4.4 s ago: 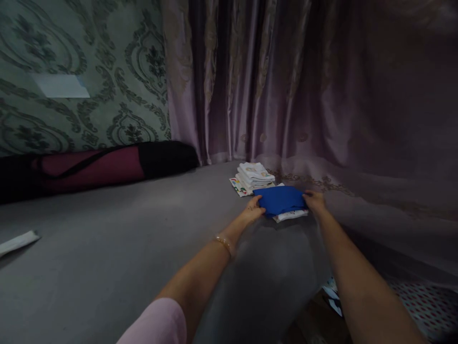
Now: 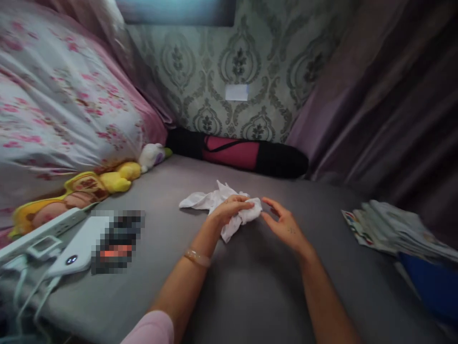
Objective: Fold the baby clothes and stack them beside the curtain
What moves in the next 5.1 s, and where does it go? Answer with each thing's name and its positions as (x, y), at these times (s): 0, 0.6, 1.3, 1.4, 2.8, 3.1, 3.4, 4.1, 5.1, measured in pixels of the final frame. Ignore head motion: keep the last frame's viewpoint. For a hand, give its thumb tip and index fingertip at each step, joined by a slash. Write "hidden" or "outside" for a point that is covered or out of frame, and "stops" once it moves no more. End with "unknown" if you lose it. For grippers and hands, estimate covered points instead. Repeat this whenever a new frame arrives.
white long-sleeved baby shirt: hidden (274, 231) (265, 243) (265, 244) (287, 221) (280, 230) (277, 235) (282, 209) (283, 199)
right hand: (262, 213)/(258, 201) (297, 211)/(300, 210) (284, 220)/(277, 207) (279, 222)/(270, 210) (336, 218)/(335, 212) (325, 218)/(323, 214) (324, 223)/(322, 216) (328, 191)/(316, 185) (337, 167)/(326, 172)

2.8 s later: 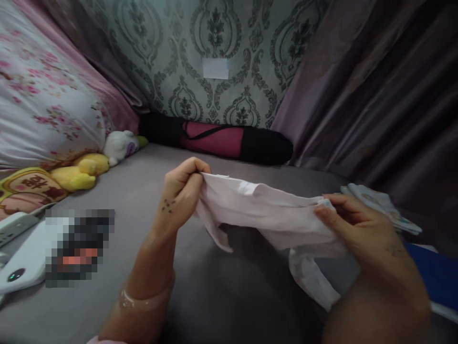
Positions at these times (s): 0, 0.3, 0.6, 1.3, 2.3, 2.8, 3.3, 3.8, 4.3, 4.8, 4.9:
white long-sleeved baby shirt: (265, 212) (258, 221) (255, 227) (261, 199) (259, 189) (262, 189) (266, 188) (267, 162) (271, 193) (257, 291) (246, 280)
left hand: (203, 177)/(212, 179) (238, 192)/(232, 192) (241, 201)/(241, 200) (235, 151)/(234, 154) (249, 115)/(246, 120) (254, 129)/(252, 132) (249, 127)/(247, 131) (241, 103)/(244, 103) (192, 110)/(206, 85) (215, 173)/(218, 172) (218, 182)/(220, 183)
right hand: (316, 205)/(315, 198) (304, 206)/(303, 201) (304, 211)/(302, 203) (308, 177)/(297, 171) (317, 150)/(306, 156) (313, 155)/(304, 160) (315, 144)/(309, 153) (331, 112)/(321, 121) (419, 151)/(384, 132) (332, 197)/(312, 189) (298, 202)/(288, 199)

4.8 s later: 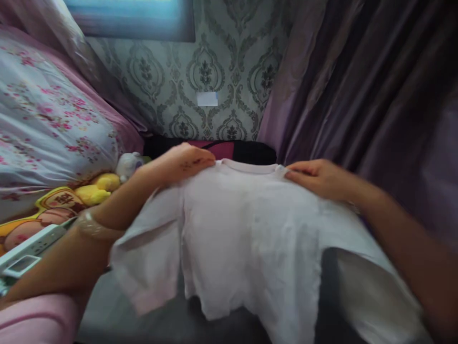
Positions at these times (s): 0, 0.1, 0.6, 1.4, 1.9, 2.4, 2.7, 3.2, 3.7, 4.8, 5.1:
white long-sleeved baby shirt: (250, 244) (244, 247) (241, 254) (239, 248) (239, 242) (240, 239) stops
left hand: (215, 171)/(217, 172) (217, 180)/(219, 182) (221, 196)/(221, 199) (228, 193)/(227, 194) (227, 188)/(224, 189) (231, 186)/(229, 186) (256, 198)/(260, 200) (261, 202)/(265, 201) (269, 209)/(267, 203) (273, 211)/(270, 203) (273, 213)/(271, 202)
right hand: (286, 176)/(280, 175) (274, 187)/(269, 188) (260, 202)/(260, 206) (251, 195)/(250, 195) (251, 191)/(250, 191) (279, 198)/(277, 201) (299, 239)/(306, 245) (325, 221)/(317, 218) (330, 237)/(322, 239) (276, 201)/(277, 203) (296, 214)/(303, 219)

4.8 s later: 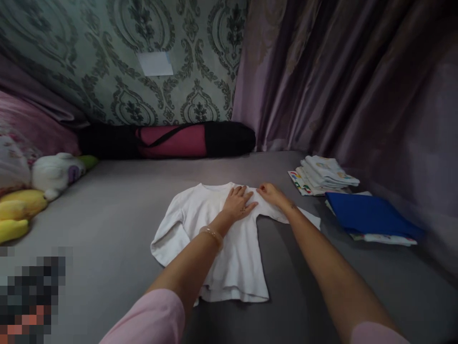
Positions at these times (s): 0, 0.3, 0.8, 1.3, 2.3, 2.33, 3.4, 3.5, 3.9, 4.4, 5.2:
white long-sleeved baby shirt: (225, 241) (226, 240) (226, 240) (227, 239) (228, 240) (228, 240) (220, 240) (219, 242) (220, 235) (224, 236) (227, 231)
left hand: (255, 204)/(252, 193) (256, 205)/(253, 192) (257, 205)/(252, 192) (255, 203)/(252, 192) (250, 201)/(252, 191) (250, 201)/(251, 191) (165, 235)/(158, 242) (165, 236)/(159, 241) (149, 224)/(151, 222) (118, 241)/(135, 232) (97, 216)/(97, 217)
right hand: (259, 190)/(260, 191) (281, 203)/(287, 206) (298, 205)/(300, 204) (270, 201)/(266, 194) (295, 215)/(305, 207) (295, 215)/(305, 207) (220, 195)/(227, 185) (216, 194)/(221, 184) (184, 200)/(183, 192) (180, 203)/(184, 192) (178, 203)/(182, 192)

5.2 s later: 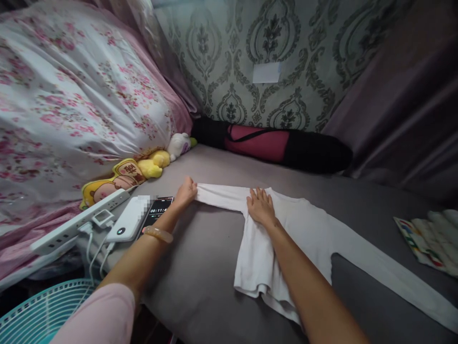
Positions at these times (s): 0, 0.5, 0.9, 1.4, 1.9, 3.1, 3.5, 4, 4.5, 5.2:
left hand: (195, 183)/(194, 184) (193, 188)/(195, 186) (213, 187)/(217, 183) (248, 199)/(243, 190) (214, 194)/(207, 185) (234, 260)/(229, 257) (242, 282)/(238, 271) (240, 275)/(239, 257) (233, 267)/(236, 255) (221, 265)/(231, 251)
right hand: (248, 198)/(251, 190) (248, 198)/(252, 190) (248, 198)/(251, 189) (251, 199)/(252, 190) (251, 199)/(252, 190) (333, 289)/(325, 288) (333, 343)/(329, 317) outside/(332, 315) (329, 336)/(329, 315) (342, 327)/(340, 320)

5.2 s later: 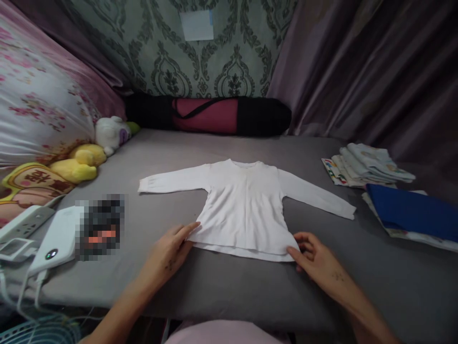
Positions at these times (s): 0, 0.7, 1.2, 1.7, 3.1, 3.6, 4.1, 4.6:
left hand: (190, 240)/(199, 225) (187, 237)/(206, 233) (190, 242)/(198, 243) (217, 233)/(219, 233) (208, 221)/(213, 220) (199, 189)/(205, 190) (197, 183)/(203, 182) (202, 186)/(202, 183)
right hand: (289, 245)/(289, 241) (293, 247)/(283, 238) (295, 254)/(292, 258) (285, 230)/(285, 241) (218, 261)/(209, 230) (193, 246)/(193, 245) (197, 239)/(198, 248) (204, 191)/(204, 189)

